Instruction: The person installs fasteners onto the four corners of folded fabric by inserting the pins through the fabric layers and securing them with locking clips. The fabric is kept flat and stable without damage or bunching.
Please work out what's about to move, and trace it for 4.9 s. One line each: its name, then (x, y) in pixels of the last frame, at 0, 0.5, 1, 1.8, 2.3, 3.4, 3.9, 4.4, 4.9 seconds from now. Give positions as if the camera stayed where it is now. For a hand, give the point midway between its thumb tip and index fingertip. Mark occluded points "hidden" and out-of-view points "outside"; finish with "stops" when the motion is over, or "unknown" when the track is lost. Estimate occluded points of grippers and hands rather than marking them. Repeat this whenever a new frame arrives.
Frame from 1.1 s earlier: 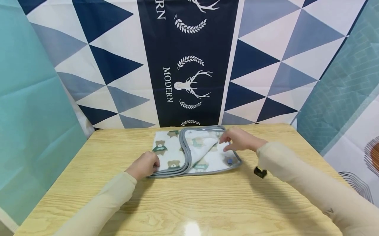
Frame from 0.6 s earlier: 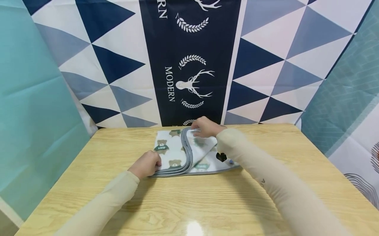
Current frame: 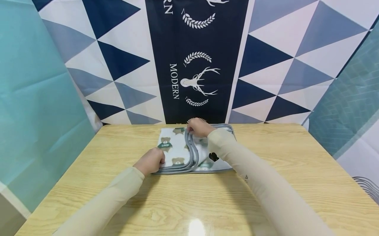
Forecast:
right hand: (196, 132) (206, 134) (232, 140) (251, 165) (231, 149) (198, 129) (200, 130) (206, 132) (218, 134)

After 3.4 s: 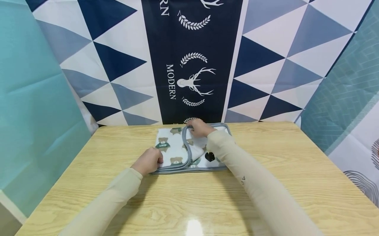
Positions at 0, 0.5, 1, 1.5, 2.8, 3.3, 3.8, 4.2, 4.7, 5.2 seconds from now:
right hand: (195, 128) (197, 129) (203, 132) (215, 133) (244, 142) (211, 127) (197, 125) (196, 127) stops

